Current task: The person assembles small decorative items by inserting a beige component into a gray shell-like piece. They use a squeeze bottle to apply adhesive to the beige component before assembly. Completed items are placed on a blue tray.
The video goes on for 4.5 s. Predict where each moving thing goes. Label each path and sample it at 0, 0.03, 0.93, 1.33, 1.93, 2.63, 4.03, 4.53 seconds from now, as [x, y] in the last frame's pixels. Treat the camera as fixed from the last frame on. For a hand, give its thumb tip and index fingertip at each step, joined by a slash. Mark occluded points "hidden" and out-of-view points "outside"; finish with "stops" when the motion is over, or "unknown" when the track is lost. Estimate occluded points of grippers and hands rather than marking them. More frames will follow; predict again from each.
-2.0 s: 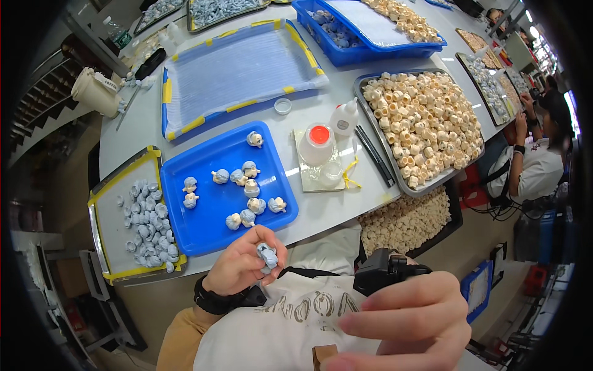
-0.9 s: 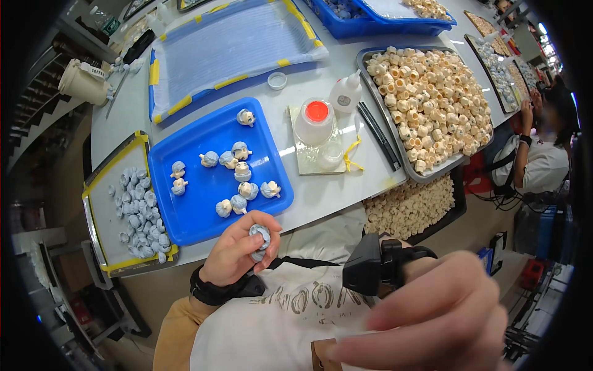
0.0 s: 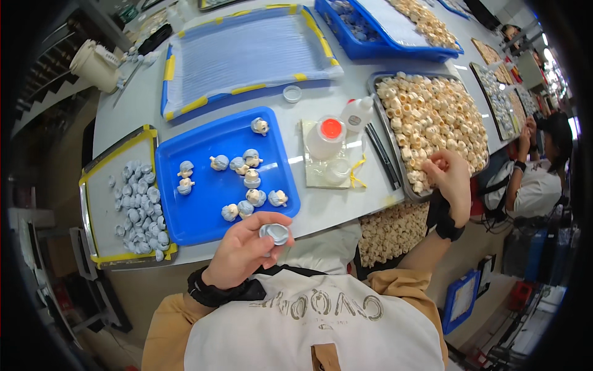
gray-blue shell piece: [275, 234] [276, 235] [297, 244] [297, 245] [301, 242] [288, 230] [299, 243] [303, 245]
beige doll head piece: [428, 165] [428, 165] [307, 234] [299, 230] [352, 167] [351, 171] [304, 241] [307, 242]
gray-blue shell piece: hidden hidden [279, 244] [279, 245] [279, 242] [268, 235] [276, 244] [282, 246]
left hand: [269, 237]/[286, 219] [270, 239]/[287, 220] [291, 245]/[305, 228] [288, 240]/[305, 227] [292, 243]/[306, 227] [288, 245]/[291, 210] [290, 238]/[301, 222] [296, 245]/[314, 239]
right hand: [425, 166]/[432, 163] [427, 165]/[433, 162] [305, 250]/[298, 222] [309, 241]/[296, 218] [357, 175]/[355, 158] [357, 178]/[358, 165] [294, 257]/[294, 225] [296, 269]/[297, 228]

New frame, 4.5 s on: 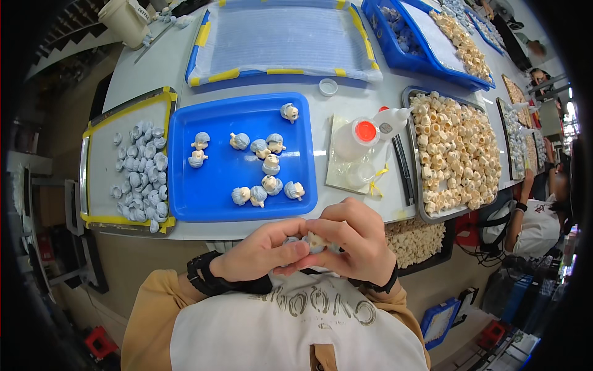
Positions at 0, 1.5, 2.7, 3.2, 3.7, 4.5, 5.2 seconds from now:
gray-blue shell piece: [312, 243] [183, 158] stops
beige doll head piece: [316, 241] [187, 154] stops
gray-blue shell piece: [291, 241] [293, 240] [295, 248] [293, 239] [301, 245] [311, 238] [304, 238]
beige doll head piece: hidden [454, 184] [308, 251] [307, 239] [331, 242] [374, 175] [373, 176]
left hand: [307, 243]/[324, 240] [301, 241]/[322, 245] [305, 259]/[322, 241] [304, 247]/[318, 236] [287, 231]/[321, 226] [306, 251]/[323, 228] [303, 254]/[309, 226]
right hand: [301, 267]/[312, 225] [449, 196]/[455, 183] [307, 262]/[308, 241] [313, 262]/[309, 236] [325, 254]/[332, 225] [374, 181]/[379, 166] [375, 183]/[377, 166]

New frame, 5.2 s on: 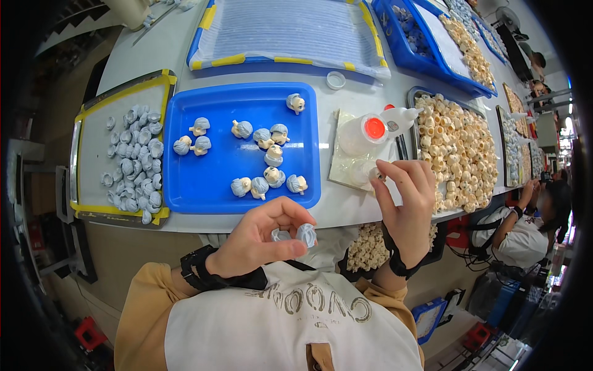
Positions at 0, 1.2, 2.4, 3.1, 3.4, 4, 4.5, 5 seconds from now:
gray-blue shell piece: [307, 235] [305, 232] [304, 233] [304, 234] [305, 236] [301, 226] [304, 232] [313, 246]
beige doll head piece: [377, 174] [372, 168] [377, 170] [376, 175] [380, 176] [314, 231] [309, 238] [317, 246]
gray-blue shell piece: [281, 236] [279, 233] [278, 233] [277, 234] [277, 234] [268, 226] hidden hidden
left hand: [305, 251]/[312, 222] [303, 246]/[309, 221] [302, 246]/[310, 221] [303, 247]/[310, 222] [305, 243]/[310, 223] [298, 238]/[308, 212] [296, 233]/[310, 223] [306, 242]/[314, 248]
right hand: [378, 182]/[382, 165] [374, 175]/[380, 158] [377, 178]/[384, 162] [378, 184]/[386, 171] [380, 186]/[390, 171] [315, 245]/[321, 221] [298, 259]/[313, 218] [294, 260]/[313, 226]

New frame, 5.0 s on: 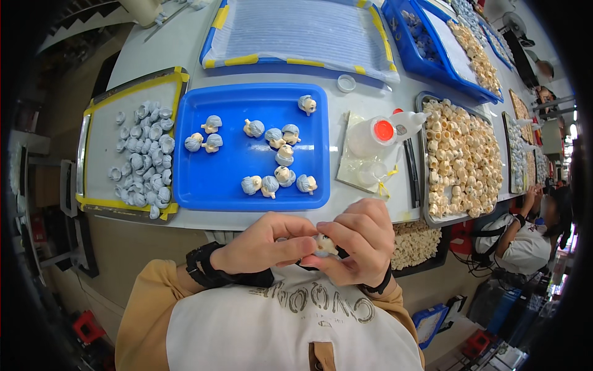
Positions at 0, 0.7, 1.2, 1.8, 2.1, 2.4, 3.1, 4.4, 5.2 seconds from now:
gray-blue shell piece: [322, 244] [224, 123] stops
beige doll head piece: [326, 244] [226, 127] stops
gray-blue shell piece: hidden hidden hidden hidden hidden hidden [290, 252] [301, 223] [318, 237]
beige doll head piece: hidden hidden hidden hidden [455, 194] [453, 191] [398, 244] [401, 183] [381, 171]
left hand: [314, 240]/[322, 247] [269, 190]/[274, 161] [242, 188]/[221, 147] [245, 204]/[235, 187] [252, 213]/[243, 200] [251, 214]/[242, 203] [290, 241]/[311, 242] [301, 236]/[326, 215] [313, 244]/[329, 217]
right hand: [302, 258]/[322, 225] [335, 246]/[353, 199] [452, 189]/[464, 174] [450, 199]/[458, 187] [448, 199]/[453, 190] [449, 197]/[453, 190] [395, 245]/[405, 234] [396, 192]/[409, 175] [383, 179]/[385, 162]

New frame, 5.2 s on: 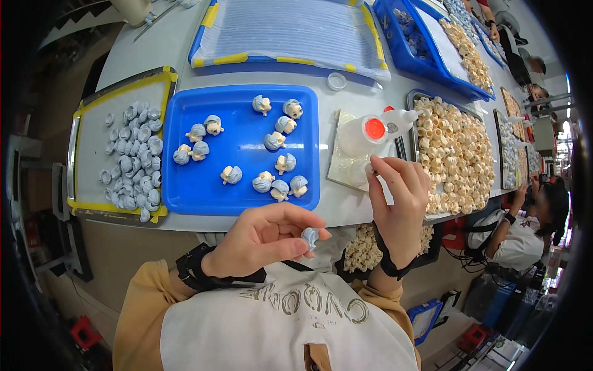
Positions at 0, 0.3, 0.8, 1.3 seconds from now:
gray-blue shell piece: [309, 237] [309, 231] [309, 228] [308, 223]
left hand: [304, 245]/[321, 217] [300, 244]/[319, 218] [297, 240]/[315, 210] [296, 239]/[309, 196]
right hand: [374, 178]/[376, 161] [378, 181]/[380, 163] [378, 181]/[383, 166] [378, 185]/[386, 172]

